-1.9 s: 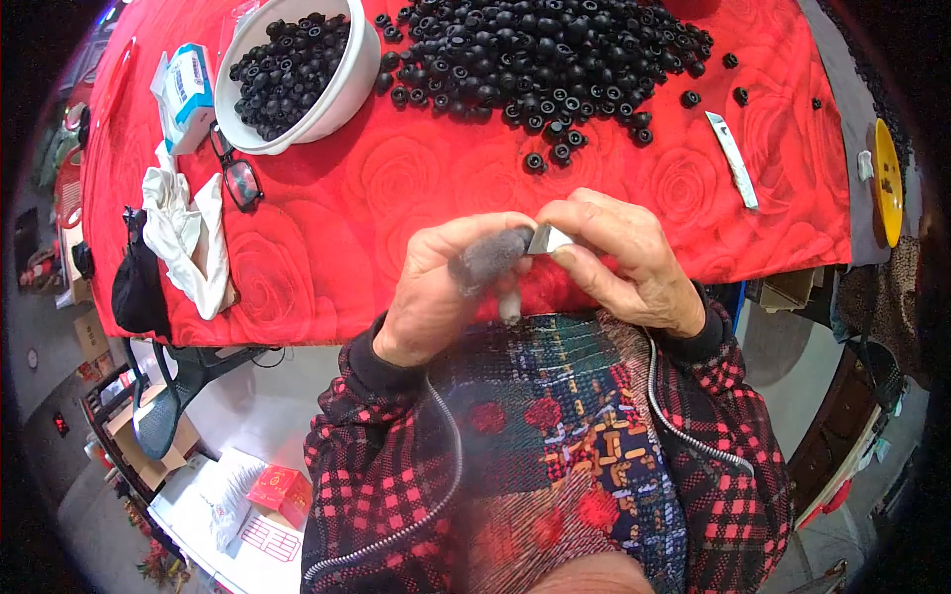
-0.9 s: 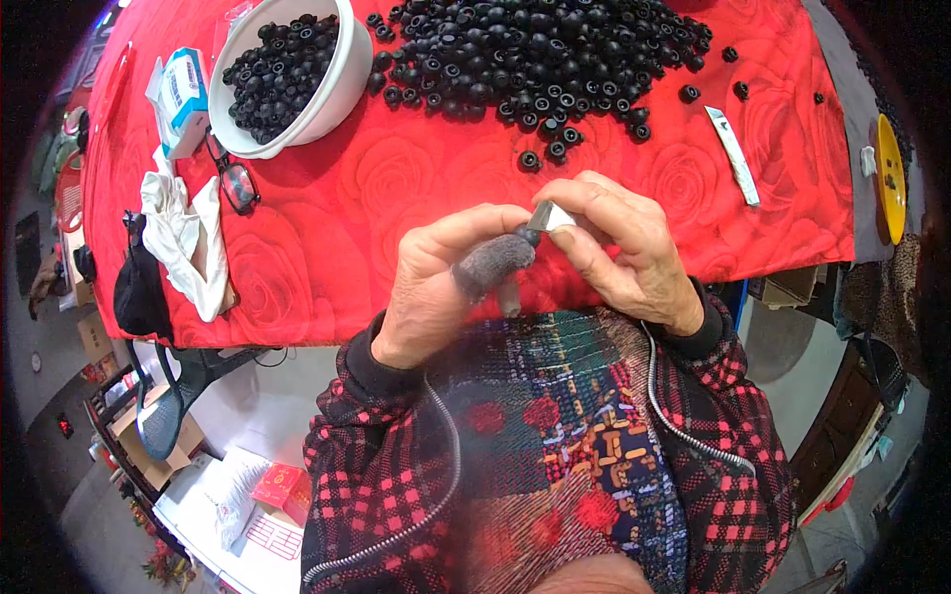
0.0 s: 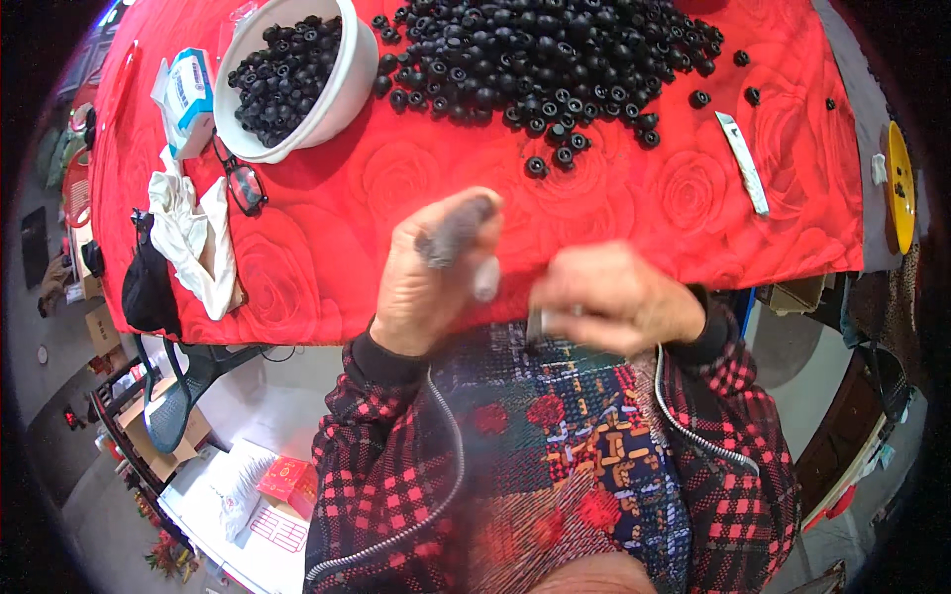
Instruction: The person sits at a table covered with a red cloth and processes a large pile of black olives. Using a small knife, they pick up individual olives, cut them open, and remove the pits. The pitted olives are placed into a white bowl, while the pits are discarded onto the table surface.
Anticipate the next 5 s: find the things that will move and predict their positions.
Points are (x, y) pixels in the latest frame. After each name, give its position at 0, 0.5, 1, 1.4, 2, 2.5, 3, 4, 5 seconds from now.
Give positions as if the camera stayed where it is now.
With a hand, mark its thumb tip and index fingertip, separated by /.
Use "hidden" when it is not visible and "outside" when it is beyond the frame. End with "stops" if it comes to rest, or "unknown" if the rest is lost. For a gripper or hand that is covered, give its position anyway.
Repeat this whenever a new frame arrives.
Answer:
small knife with white-wrapped handle: (538, 322) (561, 269) (579, 316) (601, 241) (607, 236) (597, 242) (609, 274) (572, 238) (570, 234)
small black olive-like ball: (483, 205) (533, 254) (490, 234) hidden hidden hidden hidden hidden hidden
small black olive-like ball: (536, 168) (536, 168) (536, 168) (536, 168) hidden hidden (554, 275) (549, 257) (551, 253)
left hand: (470, 221)/(505, 212) (506, 242)/(546, 251) (441, 234)/(476, 213) (235, 111)/(204, 89) (557, 169)/(550, 145) (544, 220)/(567, 224) (540, 289)/(553, 286) (529, 268)/(553, 248) (523, 260)/(551, 243)
right hand: (559, 313)/(544, 296) (548, 270)/(533, 234) (541, 288)/(554, 267) (573, 219)/(586, 212) (581, 215)/(589, 207) (564, 240)/(571, 217) (554, 300)/(553, 272) (577, 254)/(568, 221) (572, 253)/(563, 224)

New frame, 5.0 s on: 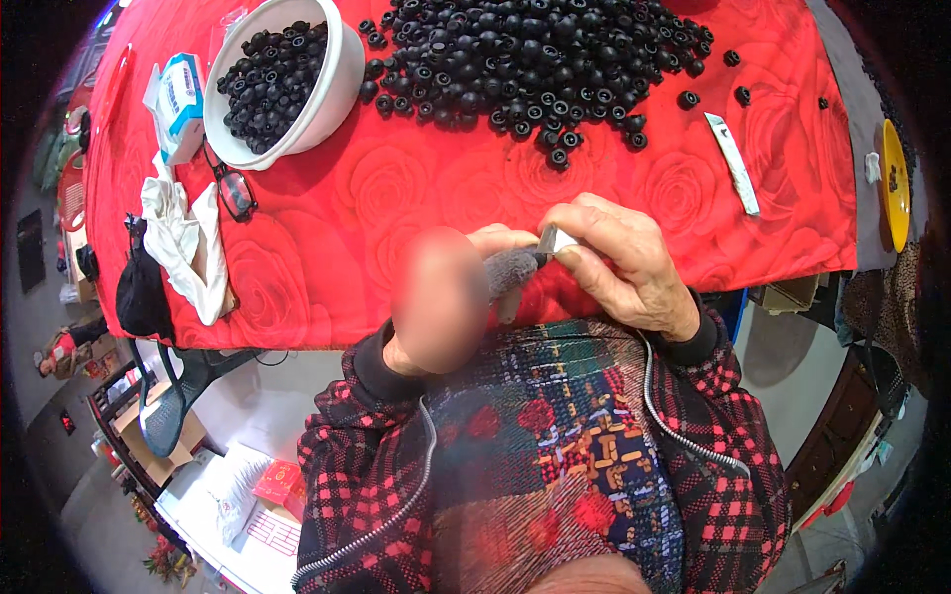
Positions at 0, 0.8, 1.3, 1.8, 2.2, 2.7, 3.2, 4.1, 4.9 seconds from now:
small knife with white-wrapped handle: (557, 239) (562, 289) (564, 251) (548, 243) (550, 238) (586, 247) (578, 282) (554, 243) (546, 243)
small black olive-like ball: (538, 258) (533, 262) (528, 270) (528, 262) (529, 256) (507, 222) (532, 267) stops
left hand: (510, 265)/(538, 248) (510, 268)/(536, 266) (508, 283)/(533, 264) (504, 274)/(527, 253) (504, 265)/(528, 248) (502, 239)/(507, 214) (503, 267)/(522, 255) (497, 270)/(534, 262) (501, 266)/(529, 247)
right hand: (559, 258)/(551, 229) (545, 281)/(532, 246) (566, 269)/(553, 230) (552, 260)/(543, 228) (552, 255)/(546, 224) (558, 275)/(550, 248) (529, 292)/(528, 258) (564, 257)/(549, 227) (554, 258)/(542, 235)

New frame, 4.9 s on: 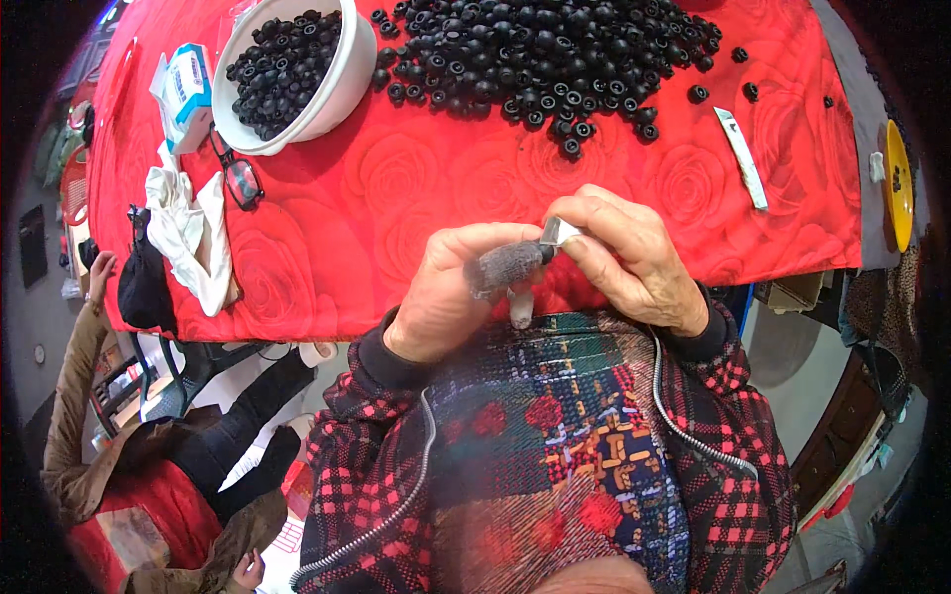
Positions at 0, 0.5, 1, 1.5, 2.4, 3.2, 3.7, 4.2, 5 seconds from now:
small knife with white-wrapped handle: (560, 232) (594, 261) (599, 265) (634, 229) (645, 221) (595, 231) (578, 266) (604, 227) (562, 206)
small black olive-like ball: (544, 252) (520, 219) hidden hidden hidden hidden hidden hidden hidden
small black olive-like ball: (571, 148) (571, 148) (571, 148) (571, 148) hidden (568, 217) (556, 217) (543, 218) (539, 222)
left hand: (515, 255)/(543, 235) (494, 210)/(529, 217) (521, 239)/(559, 237) (308, 148)/(299, 111) (585, 159)/(570, 142) (544, 217)/(561, 222) (521, 235)/(541, 235) (528, 227)/(549, 208) (523, 244)/(547, 209)
right hand: (568, 247)/(557, 223) (578, 283)/(570, 246) (549, 251)/(556, 226) (591, 203)/(606, 203) (607, 193)/(617, 191) (575, 234)/(560, 195) (556, 262)/(549, 223) (572, 242)/(573, 197) (569, 223)/(560, 192)

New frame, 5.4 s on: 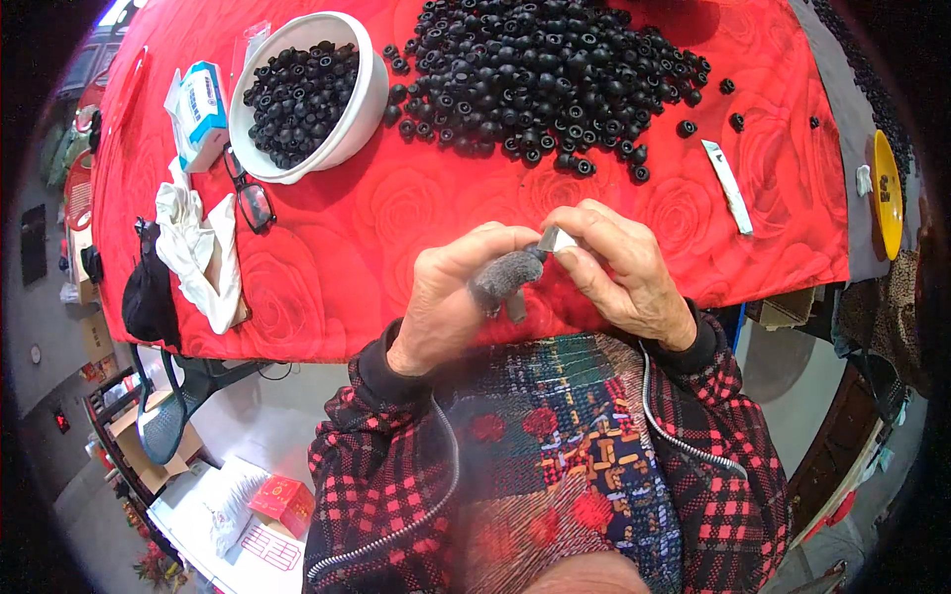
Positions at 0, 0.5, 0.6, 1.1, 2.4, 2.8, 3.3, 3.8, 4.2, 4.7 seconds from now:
small knife with white-wrapped handle: (557, 239) (559, 245) (558, 245) (594, 236) (559, 241) (563, 247) (587, 305) (587, 298) (579, 245) (546, 240)
small black olive-like ball: (536, 255) (540, 258) (540, 259) (518, 233) (500, 230) hidden hidden hidden (519, 247) (524, 258)
left hand: (521, 268)/(540, 241) (524, 271)/(542, 247) (525, 270)/(542, 249) (496, 237)/(523, 220) (480, 234)/(496, 219) (524, 277)/(523, 251) (532, 284)/(551, 274) (517, 252)/(550, 250) (506, 259)/(524, 238) (506, 269)/(524, 245)
right hand: (563, 254)/(555, 227) (562, 262)/(557, 233) (563, 262)/(556, 235) (577, 263)/(568, 218) (549, 256)/(544, 220) (536, 266)/(531, 245) (548, 298)/(539, 270) (551, 266)/(541, 245) (562, 270)/(556, 231) (555, 256)/(544, 222)

